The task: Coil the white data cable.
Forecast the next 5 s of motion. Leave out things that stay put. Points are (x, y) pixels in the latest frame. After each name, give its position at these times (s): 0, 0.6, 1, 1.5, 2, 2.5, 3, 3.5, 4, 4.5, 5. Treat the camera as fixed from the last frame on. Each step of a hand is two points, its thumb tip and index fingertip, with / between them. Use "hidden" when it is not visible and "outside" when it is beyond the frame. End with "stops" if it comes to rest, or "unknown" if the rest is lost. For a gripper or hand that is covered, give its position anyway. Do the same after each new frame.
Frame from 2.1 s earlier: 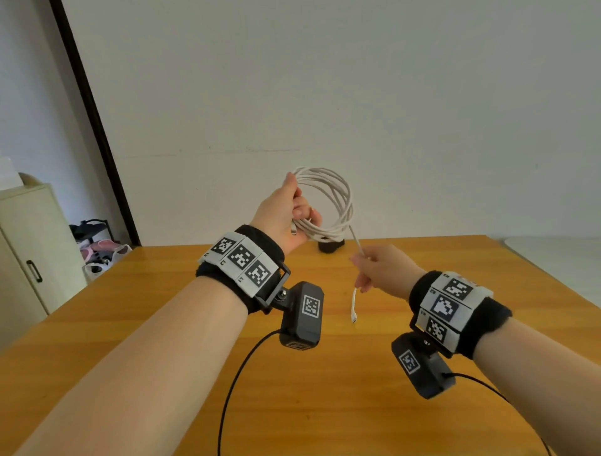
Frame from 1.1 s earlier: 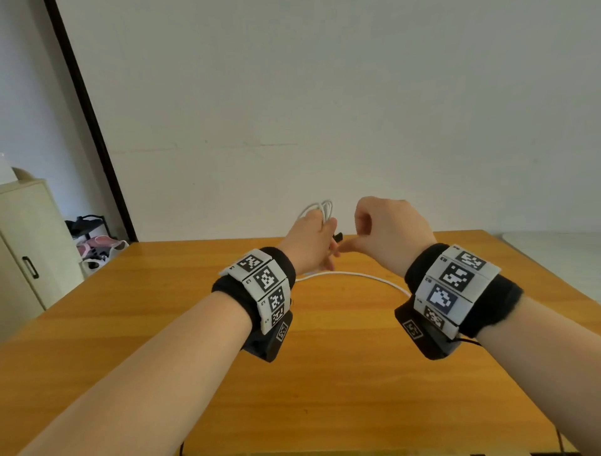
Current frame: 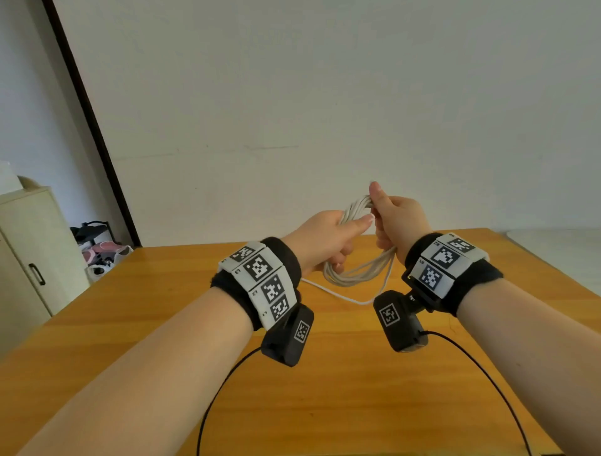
white data cable: (361, 242) (338, 213) (322, 191) (319, 185) (316, 186) (338, 220) (341, 251) (346, 243) (347, 240) (348, 238) (337, 223)
left hand: (370, 215)/(356, 234) (312, 180)/(313, 203) (287, 166)/(294, 186) (298, 159)/(305, 177) (332, 187)/(328, 197) (340, 220)/(330, 234) (348, 223)/(336, 236) (333, 195)/(326, 222) (330, 194)/(336, 215) (337, 201)/(340, 206) (322, 182)/(326, 199)
right hand: (370, 181)/(370, 216) (371, 205)/(357, 222) (374, 224)/(373, 226) (361, 250)/(351, 224) (345, 288)/(327, 281) (346, 251)/(345, 246) (371, 205)/(371, 204) (362, 204)/(357, 200) (369, 207)/(358, 202) (370, 192)/(358, 194) (357, 182)/(344, 181)

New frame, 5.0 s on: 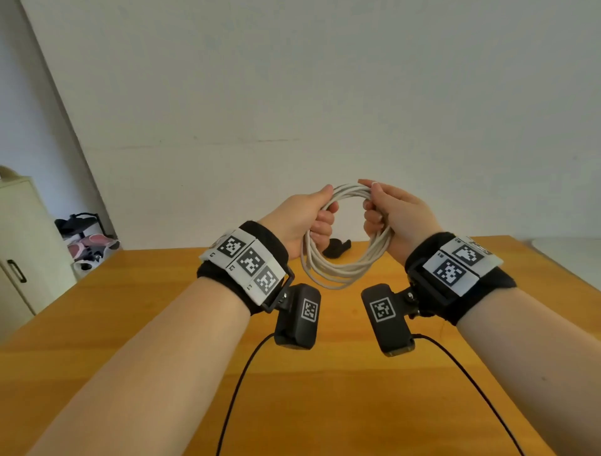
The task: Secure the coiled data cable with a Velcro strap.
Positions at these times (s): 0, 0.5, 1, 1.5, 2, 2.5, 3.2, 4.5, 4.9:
white data cable: (347, 236) (304, 233) (291, 242) (327, 259) (329, 249) (331, 253) (329, 256) (334, 253) (336, 252)
black Velcro strap: (335, 248) (330, 239) (314, 247) (378, 230) (374, 236) (336, 233) (332, 234) (356, 249) (353, 247)
left hand: (330, 186)/(335, 207) (287, 197)/(289, 210) (275, 204)/(279, 220) (302, 217)/(313, 238) (301, 219)/(315, 235) (323, 213)/(322, 235) (313, 222)/(317, 234) (320, 219)/(326, 231) (331, 226)/(331, 234)
right hand: (372, 186)/(356, 184) (336, 224)/(336, 229) (322, 248)/(326, 255) (382, 229)/(381, 225) (379, 232)/(384, 241) (342, 240)/(335, 226) (339, 235)/(339, 221) (359, 229)/(341, 226) (333, 229)/(349, 228)

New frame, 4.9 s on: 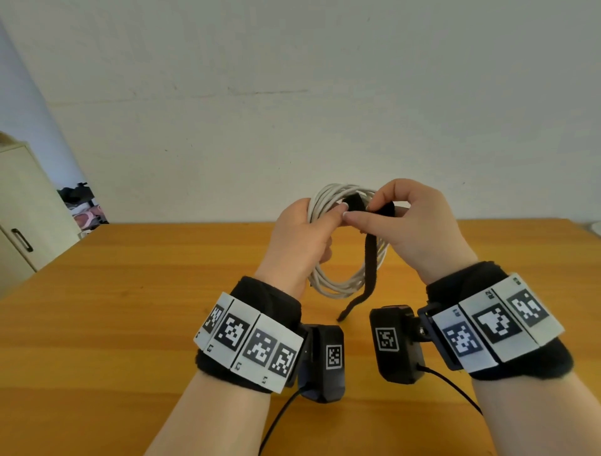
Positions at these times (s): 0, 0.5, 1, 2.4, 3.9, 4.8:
white data cable: (347, 241) (341, 245) (334, 237) (344, 254) (343, 245) (342, 253)
black Velcro strap: (371, 240) (388, 257) (380, 237) (384, 262) (395, 261) (373, 259)
left hand: (341, 206)/(340, 216) (338, 193)/(335, 216) (329, 201)/(324, 209) (337, 191)/(357, 237) (358, 207)/(355, 186) (337, 201)/(347, 189)
right hand: (344, 210)/(365, 210) (367, 214)/(339, 200) (341, 225)/(337, 213) (352, 220)/(343, 196) (360, 191)/(354, 181) (355, 192)/(351, 207)

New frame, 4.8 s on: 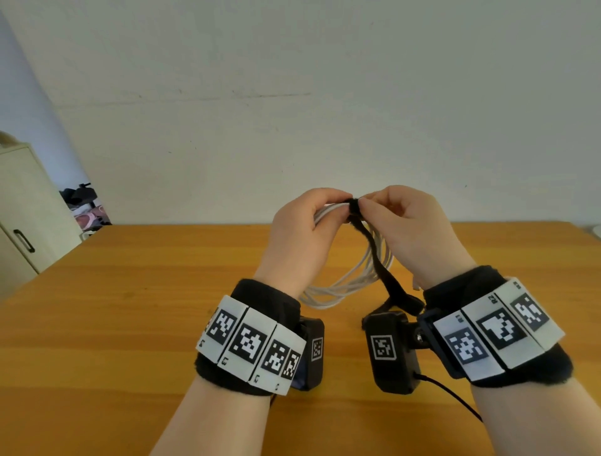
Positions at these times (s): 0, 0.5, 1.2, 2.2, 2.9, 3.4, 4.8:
white data cable: (347, 255) (340, 249) (327, 248) (349, 262) (342, 250) (336, 244) (351, 263)
black Velcro strap: (377, 260) (364, 255) (363, 243) (390, 210) (339, 225) (331, 231) (388, 215)
left hand: (342, 203)/(352, 191) (329, 190)/(334, 181) (321, 192)/(324, 183) (371, 220)/(364, 207) (340, 193)/(344, 187) (328, 186)/(332, 174) (355, 212)/(365, 201)
right hand: (360, 195)/(355, 209) (356, 198)/(364, 207) (337, 226)/(326, 221) (366, 194)/(360, 195) (374, 188)/(375, 192) (334, 219)/(342, 206) (376, 190)/(369, 189)

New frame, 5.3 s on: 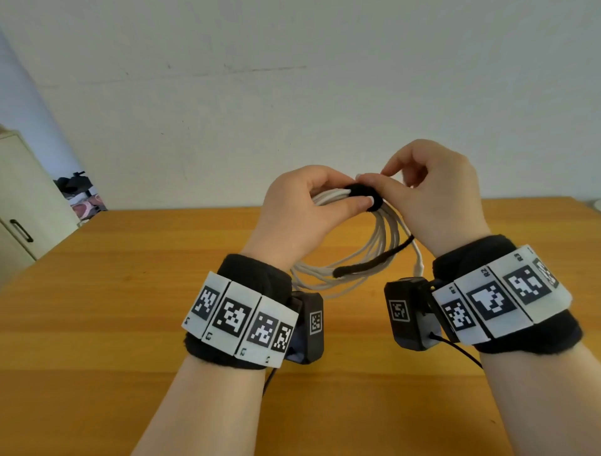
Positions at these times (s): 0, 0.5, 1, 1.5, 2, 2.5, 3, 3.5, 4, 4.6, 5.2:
white data cable: (347, 243) (349, 241) (350, 234) (336, 225) (332, 225) (351, 239) (334, 237) (314, 229) (325, 238) (355, 250) (351, 237)
black Velcro strap: (371, 202) (368, 197) (353, 183) (337, 199) (345, 179) (377, 173) (355, 183) (340, 180) (355, 186) (377, 212) (360, 192)
left hand: (371, 196)/(362, 184) (366, 189)/(362, 168) (354, 172)/(351, 165) (332, 164)/(337, 152) (323, 167)/(334, 154) (346, 178)/(361, 171) (343, 180)/(343, 178) (318, 172)/(316, 169) (337, 185)/(335, 181) (391, 207)/(381, 201) (368, 183)/(347, 155)
right hand: (361, 171)/(382, 174) (366, 166)/(362, 201) (375, 160)/(380, 159) (334, 194)/(356, 180) (337, 195)/(336, 173) (377, 153)/(368, 147) (355, 169)/(371, 168) (378, 170)/(369, 176) (390, 159)/(379, 153) (363, 171)/(362, 177) (366, 157)/(353, 161)

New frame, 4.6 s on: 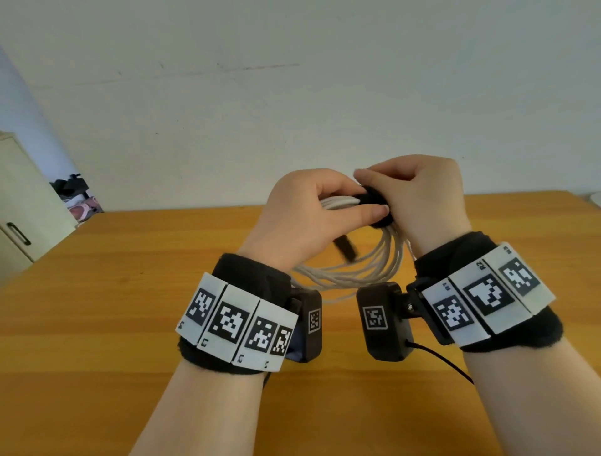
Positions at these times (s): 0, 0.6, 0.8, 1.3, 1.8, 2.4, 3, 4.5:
white data cable: (350, 247) (346, 234) (347, 235) (325, 219) (323, 215) (318, 227) (353, 244) (335, 229)
black Velcro strap: (372, 209) (354, 189) (351, 185) (323, 171) (321, 166) (331, 168) (376, 180) (334, 166)
left hand: (385, 203)/(375, 198) (361, 180)/(341, 152) (362, 186)/(354, 166) (320, 157)/(307, 158) (309, 154)/(304, 143) (299, 167)/(310, 156) (374, 194)/(376, 175) (328, 157)/(323, 159)
right hand: (357, 168)/(357, 174) (359, 153)/(347, 158) (360, 148)/(348, 170) (330, 173)/(330, 173) (317, 192)/(317, 176) (340, 156)/(337, 162) (369, 147)/(375, 147) (327, 208)/(341, 177)

